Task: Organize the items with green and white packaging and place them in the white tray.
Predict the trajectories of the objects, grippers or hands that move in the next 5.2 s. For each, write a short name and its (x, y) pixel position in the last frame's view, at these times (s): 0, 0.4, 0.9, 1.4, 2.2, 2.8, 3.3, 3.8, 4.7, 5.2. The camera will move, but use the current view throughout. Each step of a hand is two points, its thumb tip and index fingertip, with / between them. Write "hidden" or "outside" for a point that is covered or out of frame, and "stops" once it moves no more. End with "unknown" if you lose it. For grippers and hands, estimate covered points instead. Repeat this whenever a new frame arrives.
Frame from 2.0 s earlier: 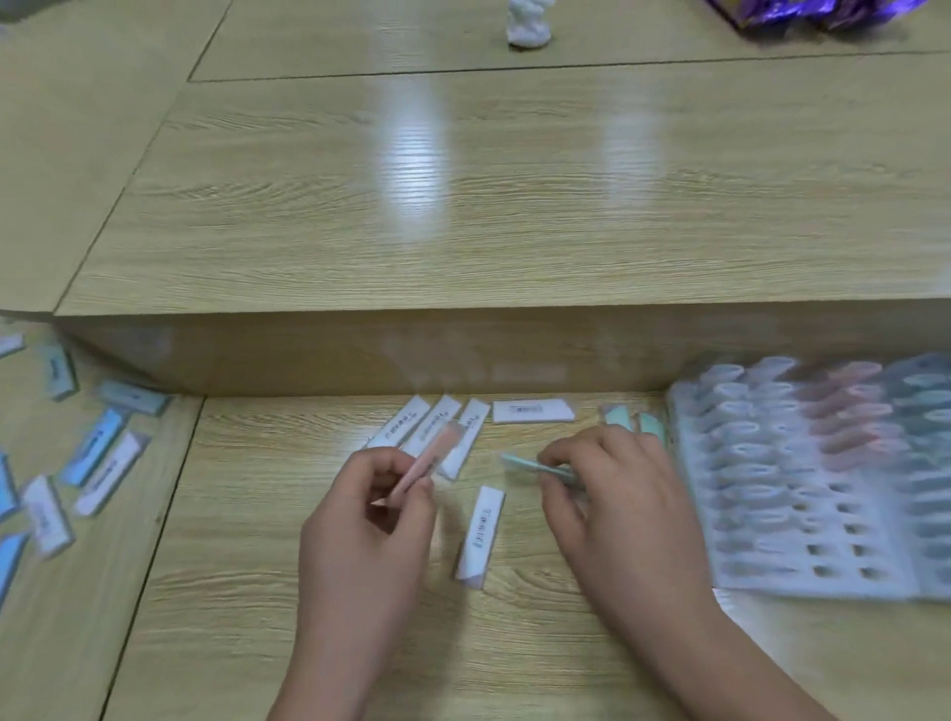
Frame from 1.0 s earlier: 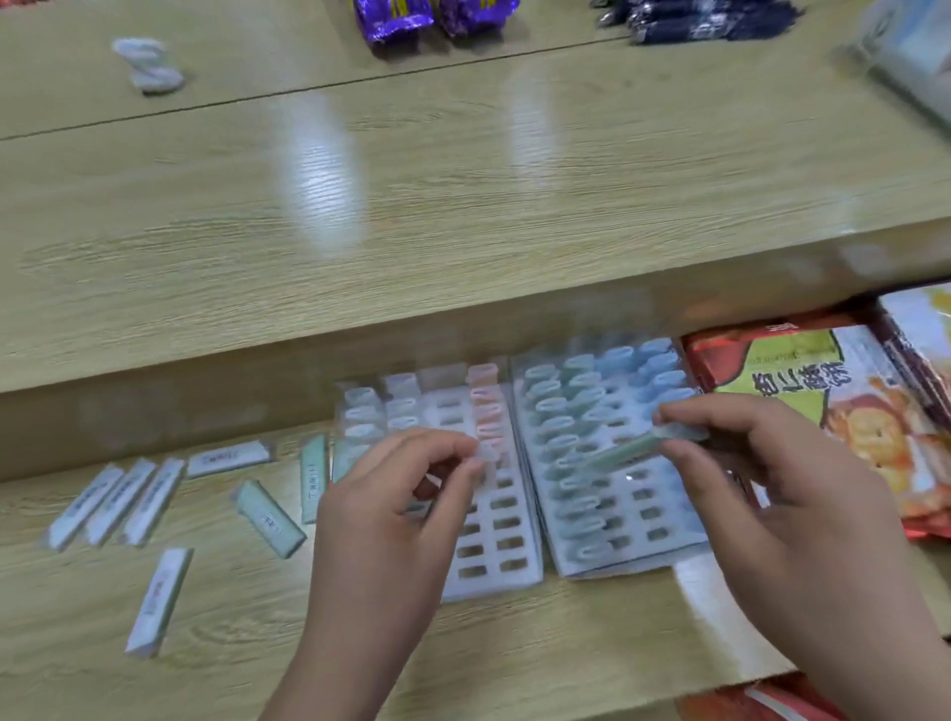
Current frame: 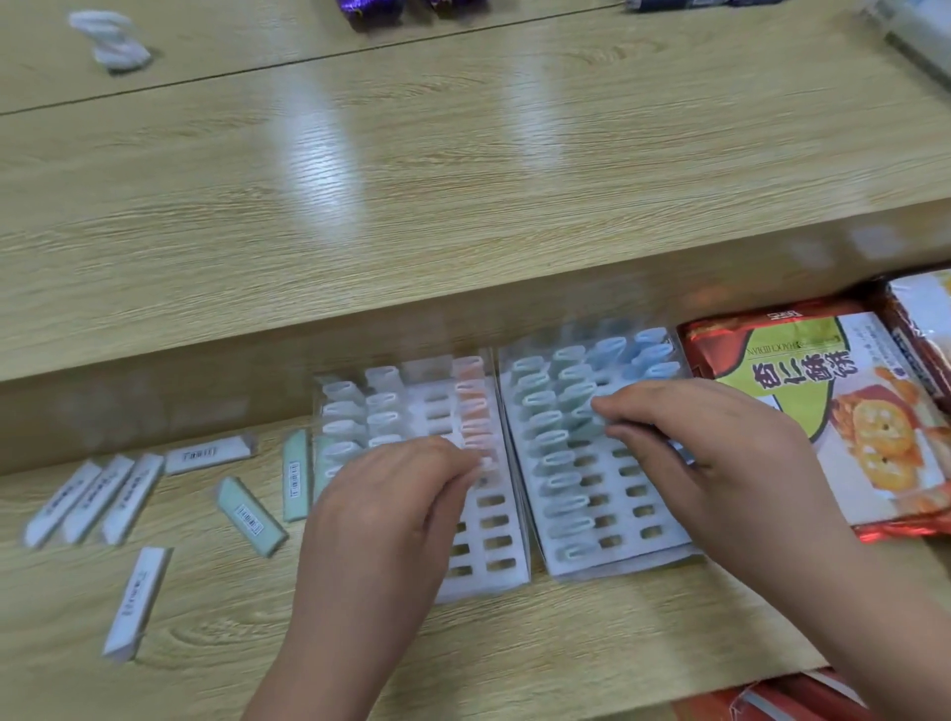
white wrapped eraser: (135, 602) (135, 602) (135, 602) (144, 591) (75, 548) (443, 475) (457, 488) (404, 470) (369, 554) (382, 531)
green wrapped eraser: (250, 516) (250, 516) (250, 516) (226, 510) (280, 470) (650, 440) (620, 438) (594, 455) hidden hidden
left hand: (470, 477)/(474, 465) (475, 480)/(475, 468) (441, 486)/(441, 454) (138, 630)/(95, 612) (43, 561)/(41, 502) (432, 483)/(431, 455) (442, 499)/(449, 468) (388, 476)/(387, 458) (351, 566)/(359, 553) (403, 586)/(402, 539)
right hand: (620, 421)/(603, 404) (625, 426)/(596, 400) (594, 436)/(596, 426) (214, 556)/(239, 527) (259, 471)/(253, 469) (669, 441)/(669, 435) (647, 448)/(634, 420) (614, 469)/(603, 457) (454, 549)/(452, 542) (456, 571)/(473, 560)

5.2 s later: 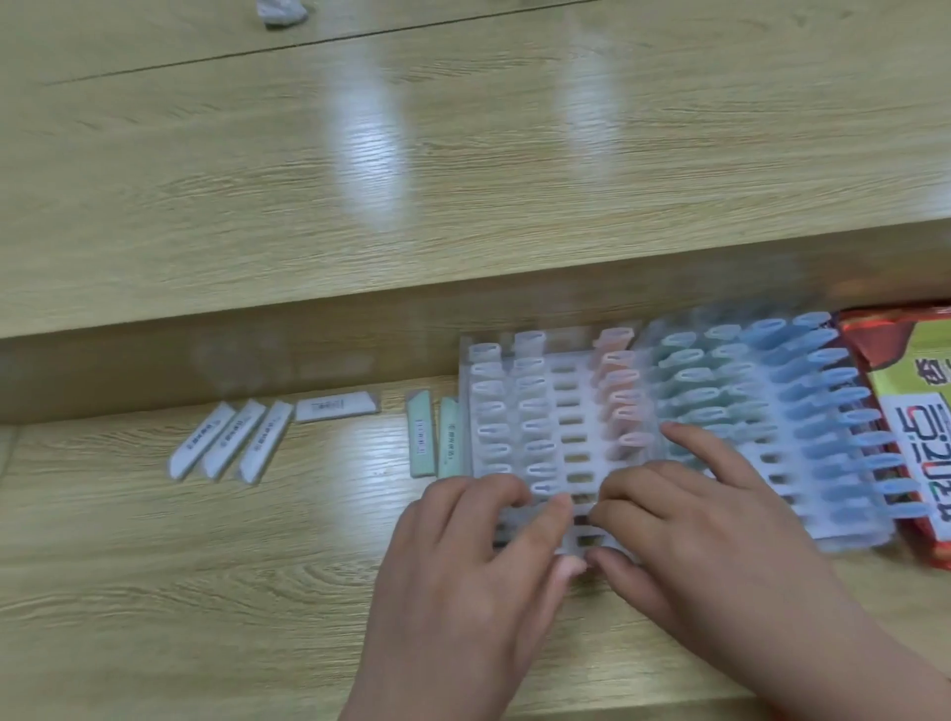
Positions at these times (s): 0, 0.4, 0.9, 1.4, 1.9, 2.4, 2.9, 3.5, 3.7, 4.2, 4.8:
green wrapped eraser: (421, 433) (421, 433) (354, 433) (310, 473) (298, 463) (581, 415) (807, 429) (763, 450) (770, 466) hidden hidden
green wrapped eraser: (450, 436) (450, 436) (385, 432) (373, 448) (397, 443) (791, 416) (816, 428) (755, 440) (754, 450) hidden hidden
white wrapped eraser: (201, 440) (201, 440) (202, 431) (171, 470) stops
white wrapped eraser: (233, 439) (233, 439) (226, 444) (222, 463) (217, 484) stops
white wrapped eraser: (264, 442) (264, 442) (260, 443) (237, 444) stops
left hand: (570, 543)/(558, 500) (264, 529)/(268, 488) (250, 505)/(236, 450) (312, 494)/(281, 479) (292, 498)/(279, 425) (615, 451)/(638, 391) (819, 418)/(842, 397) (791, 458)/(779, 436) (791, 467)/(787, 459) (668, 476)/(666, 444) (145, 501)/(127, 492)
right hand: (603, 537)/(615, 530) (439, 467)/(441, 453) (271, 536)/(352, 469) (352, 470)/(371, 427) (353, 490)/(325, 389) (838, 402)/(839, 368) (873, 437)/(894, 415) (794, 468)/(792, 435) (809, 461)/(801, 457) (779, 436)/(726, 405) (215, 518)/(238, 467)

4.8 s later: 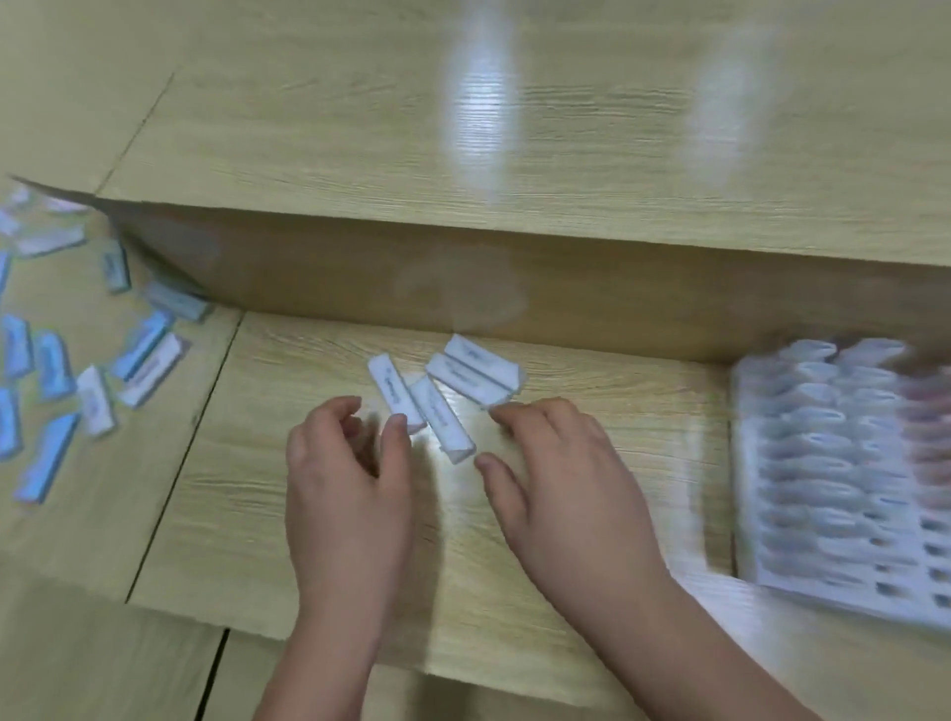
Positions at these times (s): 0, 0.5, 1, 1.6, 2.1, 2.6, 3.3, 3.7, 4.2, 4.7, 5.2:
white wrapped eraser: (395, 392) (392, 383) (651, 378) outside (906, 570) (900, 562) (902, 563) hidden hidden hidden hidden
white wrapped eraser: (441, 418) (460, 410) (776, 432) outside outside (942, 381) (909, 375) hidden hidden hidden outside
white wrapped eraser: (468, 381) (468, 381) (468, 381) (468, 381) (468, 381) (468, 381) (468, 381) (468, 381) (430, 404) (500, 391) outside
white wrapped eraser: (484, 361) (484, 361) (484, 361) (484, 361) (484, 361) (484, 361) (484, 361) (484, 361) (464, 364) (615, 403) outside
left hand: (398, 418)/(366, 403) (382, 397)/(383, 380) (649, 394)/(649, 365) outside (915, 581)/(944, 570) outside (932, 571)/(867, 452) (636, 463)/(599, 387) (392, 429)/(398, 393) (493, 418)/(513, 418) outside
right hand: (477, 454)/(488, 407) (454, 428)/(463, 414) (838, 464)/(859, 420) outside outside outside outside/(929, 351) (746, 383)/(714, 352) (480, 384)/(492, 380) (662, 399)/(638, 363) outside

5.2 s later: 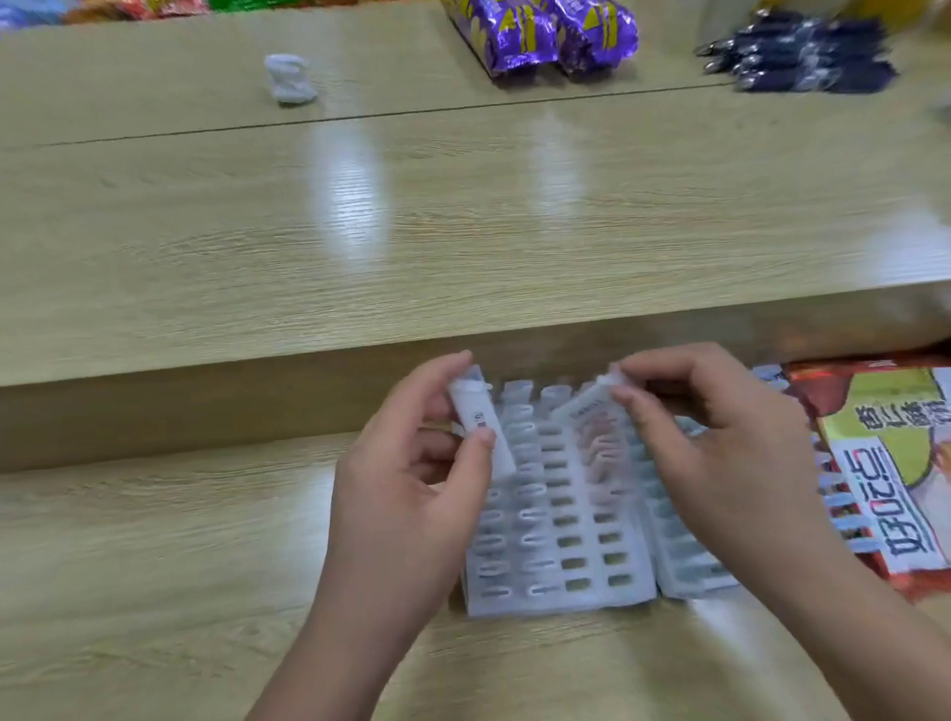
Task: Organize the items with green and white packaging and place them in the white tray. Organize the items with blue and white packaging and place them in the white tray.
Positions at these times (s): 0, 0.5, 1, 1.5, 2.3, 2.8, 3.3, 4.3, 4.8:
white wrapped eraser: (481, 424) (559, 417) (566, 424) (573, 427) (570, 420) (568, 427) hidden hidden hidden
left hand: (489, 437)/(477, 357) (534, 408)/(544, 383) (543, 413)/(553, 393) (560, 410)/(567, 396) (559, 407)/(569, 397) (538, 436)/(548, 398) outside unknown
right hand: (618, 392)/(621, 369) (585, 401)/(587, 394) (588, 403)/(591, 397) (589, 406)/(589, 402) (588, 403)/(579, 398) (624, 406)/(574, 379) outside unknown

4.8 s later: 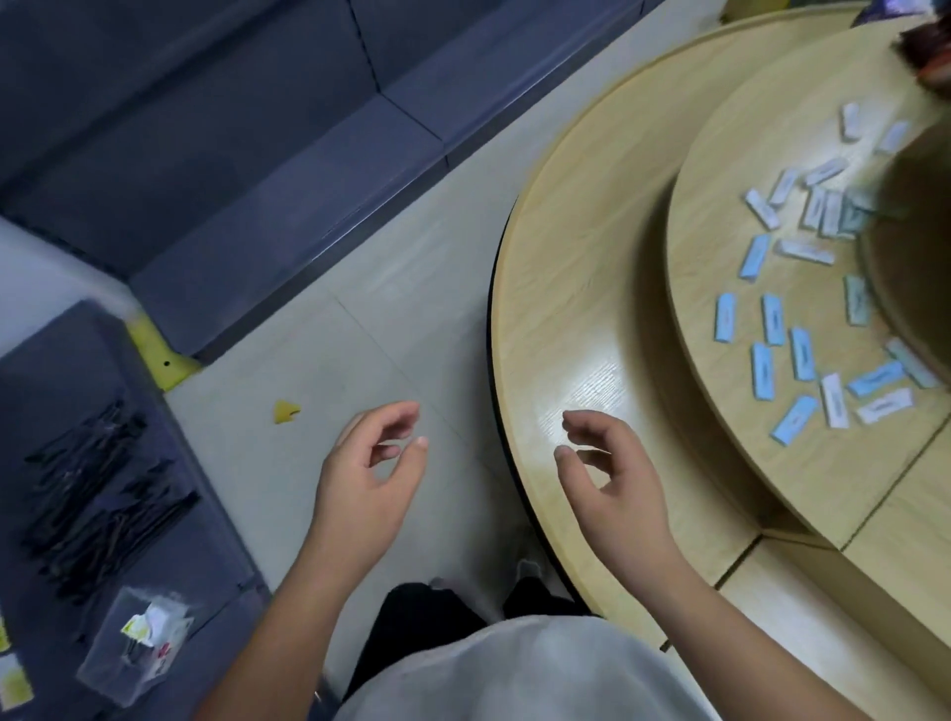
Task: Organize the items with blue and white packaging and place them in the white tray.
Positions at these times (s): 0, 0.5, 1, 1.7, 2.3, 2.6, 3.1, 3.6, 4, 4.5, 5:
bunch of green and blue erasers: (857, 211) (857, 211) (857, 211) (857, 211) (865, 217) (833, 242) (822, 246) (822, 252) (832, 246) (878, 189) (883, 193)
bunch of blue and white erasers: (840, 389) (840, 389) (840, 389) (802, 339) (809, 312) (800, 311) (805, 314) (793, 313) (824, 301) (889, 228) (879, 208)
blue wrapped eraser: (725, 317) (725, 317) (725, 317) (759, 274) (777, 242) (752, 255) (764, 256) (792, 266) (756, 247) stops
green wrapped eraser: (857, 300) (857, 300) (857, 300) (857, 300) (828, 277) stops
blue wrapped eraser: (755, 256) (755, 256) (755, 256) (799, 196) (804, 184) (807, 178) (811, 168) stops
white wrapped eraser: (762, 208) (762, 208) (762, 208) (749, 192) hidden hidden hidden hidden hidden (720, 199) (720, 199)
white wrapped eraser: (805, 251) (805, 251) (805, 251) (838, 241) (824, 237) (800, 244) hidden hidden hidden hidden hidden
white wrapped eraser: (832, 213) (832, 213) (832, 213) (832, 213) (843, 212) (849, 211) (842, 208) (850, 204) stops
white wrapped eraser: (813, 208) (813, 208) (813, 208) (813, 208) (855, 166) stops
left hand: (420, 439)/(422, 405) (539, 193)/(558, 168) (706, 249)/(748, 228) (767, 272)/(809, 272) (835, 240)/(863, 231) (768, 252)/(817, 255) (757, 261)/(822, 260) (796, 258)/(845, 256) (820, 236)/(867, 246) (866, 199)/(925, 181) (893, 203)/(933, 172)
right hand: (562, 450)/(565, 423) (629, 287)/(652, 258) (724, 332)/(784, 352) (776, 303)/(836, 325) (775, 281)/(867, 300) (776, 277)/(849, 293) (790, 280)/(859, 303) (795, 283)/(815, 308) (829, 267)/(836, 298) (905, 192)/(872, 214) (871, 201)/(910, 197)

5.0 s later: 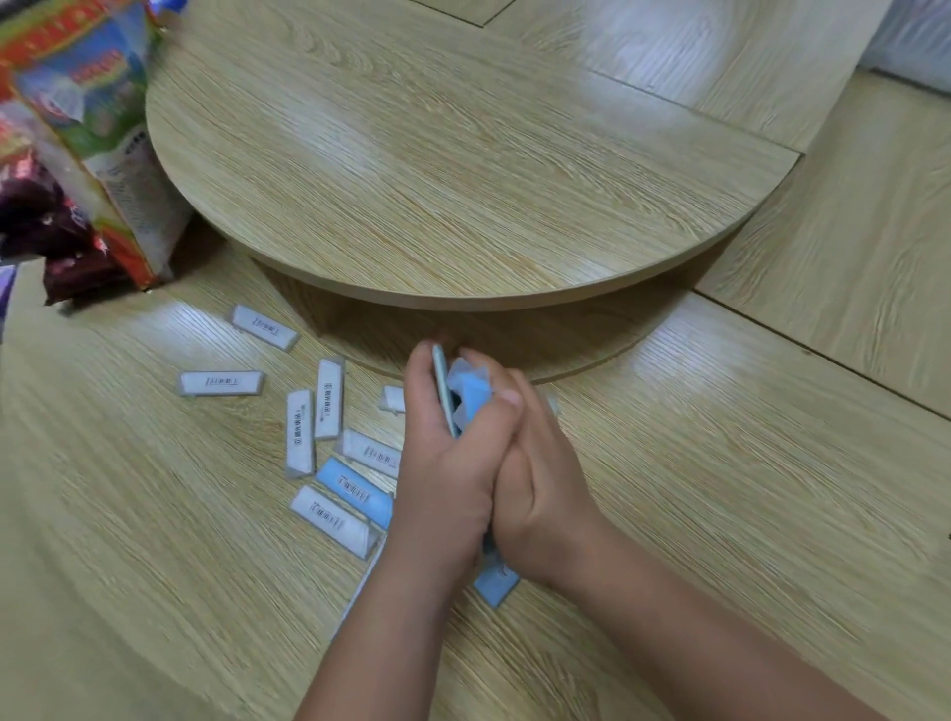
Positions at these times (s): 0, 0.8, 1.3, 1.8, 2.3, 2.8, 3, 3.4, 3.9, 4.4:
bunch of green and blue erasers: (459, 394) (421, 389) (427, 418) (516, 486) (389, 455) (325, 485) (329, 497) (308, 493) (288, 497) (223, 412)
blue wrapped eraser: (498, 580) (498, 580) (498, 580) (498, 580) (516, 574) (561, 445) (562, 467) (559, 472) (577, 492) hidden
blue wrapped eraser: hidden outside outside outside (564, 622) (556, 458) (557, 479) (552, 486) (561, 507) hidden
green wrapped eraser: (544, 435) (544, 435) (544, 435) (544, 435) (544, 435) (534, 450) (534, 452) (530, 456) (546, 475) (546, 482)
white wrapped eraser: hidden (580, 481) (580, 481) (580, 481) (580, 481) (556, 490) (555, 522) (556, 514) (562, 525) (528, 468)
left hand: (521, 399)/(448, 333) (457, 389)/(435, 346) (450, 436)/(446, 379) (538, 519)/(551, 446) (410, 484)/(411, 409) (341, 500)/(334, 424) (346, 522)/(336, 434) (328, 516)/(311, 433) (307, 516)/(291, 438) (232, 422)/(212, 357)
right hand: (489, 421)/(457, 350) (531, 522)/(533, 379) outside outside (549, 653)/(536, 557) (555, 466)/(559, 428) (544, 485)/(518, 413) (541, 524)/(521, 417) (544, 552)/(531, 469) (530, 487)/(542, 470)

